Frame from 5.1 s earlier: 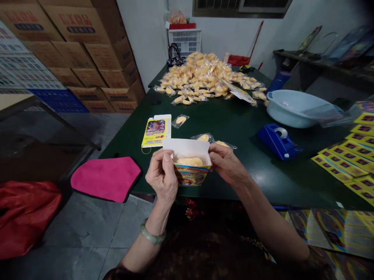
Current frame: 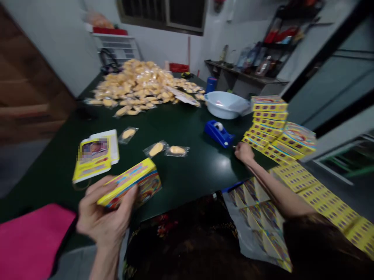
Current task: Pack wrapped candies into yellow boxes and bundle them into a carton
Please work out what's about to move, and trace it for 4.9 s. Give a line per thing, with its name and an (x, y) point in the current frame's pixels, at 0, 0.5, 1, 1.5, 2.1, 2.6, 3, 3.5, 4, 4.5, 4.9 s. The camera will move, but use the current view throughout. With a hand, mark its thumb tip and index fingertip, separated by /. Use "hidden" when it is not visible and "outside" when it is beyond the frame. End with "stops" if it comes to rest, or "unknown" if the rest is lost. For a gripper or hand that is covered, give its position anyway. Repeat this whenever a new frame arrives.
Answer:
yellow cartoon candy box: (133, 187) (133, 195) (135, 198) (135, 198) (124, 198) (137, 260) (147, 254) (146, 251) (146, 257) (148, 254) (150, 252)
left hand: (136, 189)/(114, 190) (135, 195)/(123, 199) (140, 202)/(127, 206) (138, 200)/(126, 204) (128, 192)/(119, 188) (141, 208)/(141, 200) (147, 205)/(146, 201) (148, 212)/(149, 197) (153, 209)/(148, 204) (158, 207)/(152, 202) (160, 207)/(156, 202)
right hand: (234, 146)/(234, 148) (147, 198)/(152, 210) (140, 199)/(148, 213) (140, 200)/(151, 214) (143, 218)/(119, 213) (170, 208)/(140, 196) (171, 209)/(147, 203) (168, 210)/(146, 202) (163, 219)/(143, 205) (164, 216)/(155, 184) (160, 205)/(157, 182)

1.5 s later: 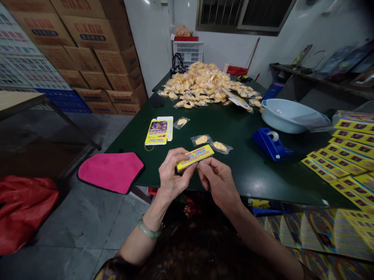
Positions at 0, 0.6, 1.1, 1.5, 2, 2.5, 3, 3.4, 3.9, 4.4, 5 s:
yellow cartoon candy box: (195, 159) (190, 156) (190, 198) (193, 201) (193, 199) (192, 203) (192, 202) (194, 202) stops
left hand: (195, 163)/(190, 160) (190, 154)/(185, 149) (195, 169)/(193, 166) (198, 170)/(195, 169) (199, 174)/(198, 167) (201, 175)/(196, 171) (205, 176)/(199, 172) (207, 176)/(202, 173) (204, 176)/(202, 172) (200, 173)/(201, 172) (208, 177)/(202, 172)
right hand: (199, 162)/(202, 176) (202, 173)/(191, 161) (223, 174)/(200, 160) (219, 179)/(198, 169) (215, 179)/(195, 169) (210, 184)/(193, 170) (206, 186)/(203, 160) (208, 175)/(206, 159) (201, 165)/(203, 169) (201, 165)/(203, 171) (206, 164)/(207, 170)

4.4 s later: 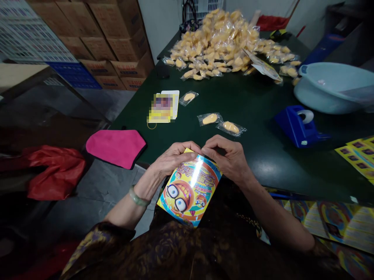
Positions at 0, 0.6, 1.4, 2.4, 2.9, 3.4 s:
yellow cartoon candy box: (190, 188) (191, 187) (196, 186) (220, 196) (215, 161) (219, 160)
left hand: (201, 157)/(202, 156) (208, 163)/(203, 157) (210, 180)/(199, 162) (222, 200)/(212, 179) (202, 133)/(192, 129) (216, 133)/(201, 118)
right hand: (202, 149)/(204, 155) (207, 148)/(208, 155) (207, 161)/(210, 167) (207, 177)/(205, 184) (232, 179)/(216, 179) (227, 177)/(222, 170)

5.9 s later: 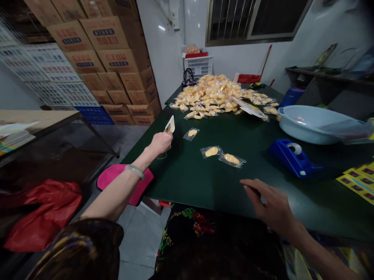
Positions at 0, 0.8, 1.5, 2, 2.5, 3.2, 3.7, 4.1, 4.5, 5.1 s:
yellow cartoon candy box: hidden (204, 176) (218, 192) (233, 204) (228, 176) (222, 163) (230, 160) (233, 159) (236, 162) (235, 170)
right hand: (248, 188)/(241, 185) (208, 159)/(216, 158) (219, 174)/(225, 179) (223, 212)/(224, 222) (227, 182)/(219, 188) (231, 167)/(235, 152) (242, 168)/(235, 163) (242, 167)/(238, 156) (242, 175)/(238, 165) (240, 174)/(236, 168)

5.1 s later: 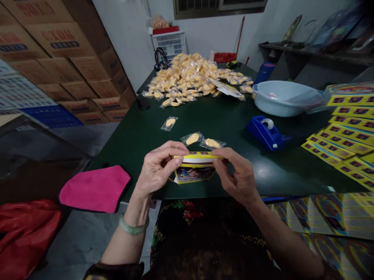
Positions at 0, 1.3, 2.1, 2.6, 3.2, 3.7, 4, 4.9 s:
yellow cartoon candy box: (195, 166) (196, 164) (195, 157) (197, 156) (195, 153) (194, 152) (197, 158) (199, 157)
left hand: (183, 161)/(190, 158) (196, 165)/(190, 153) (194, 162)/(187, 148) (194, 162)/(189, 151) (195, 159)/(189, 147) (195, 156)/(190, 148) (195, 155)/(189, 151) (198, 155)/(191, 150)
right hand: (215, 161)/(209, 156) (216, 159)/(212, 159) (214, 157)/(210, 150) (218, 156)/(211, 154) (213, 159)/(208, 146) (211, 156)/(207, 150) (230, 156)/(232, 142) (282, 121)/(281, 123)

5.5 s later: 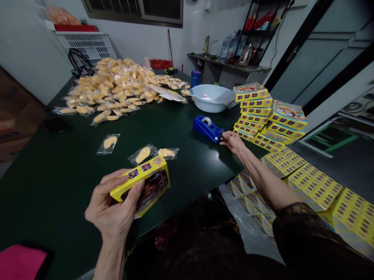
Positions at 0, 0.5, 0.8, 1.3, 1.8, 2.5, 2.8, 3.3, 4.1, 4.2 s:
yellow cartoon candy box: (144, 185) (139, 187) (144, 182) (145, 185) (146, 188) (152, 182) (142, 190) (146, 216) (102, 217) (107, 216)
wrapped yellow candy: (167, 152) (167, 152) (167, 152) (167, 152) (167, 152) (167, 152) (167, 152) (167, 152) (166, 155) (161, 164)
left hand: (142, 181)/(129, 182) (141, 180)/(127, 182) (150, 185)/(135, 187) (152, 187)/(136, 191) (154, 191)/(138, 195) (151, 195)/(155, 174) (130, 183)/(129, 165) (125, 184)/(126, 184) (115, 233)/(69, 213) (119, 234)/(71, 213)
right hand: (221, 133)/(222, 136) (214, 150)/(217, 154) (161, 184)/(164, 195) (150, 185)/(157, 199) (147, 188)/(160, 201) (151, 192)/(160, 201) (166, 201)/(167, 185) (171, 231)/(155, 226) (170, 161)/(167, 158) (167, 165)/(165, 166)

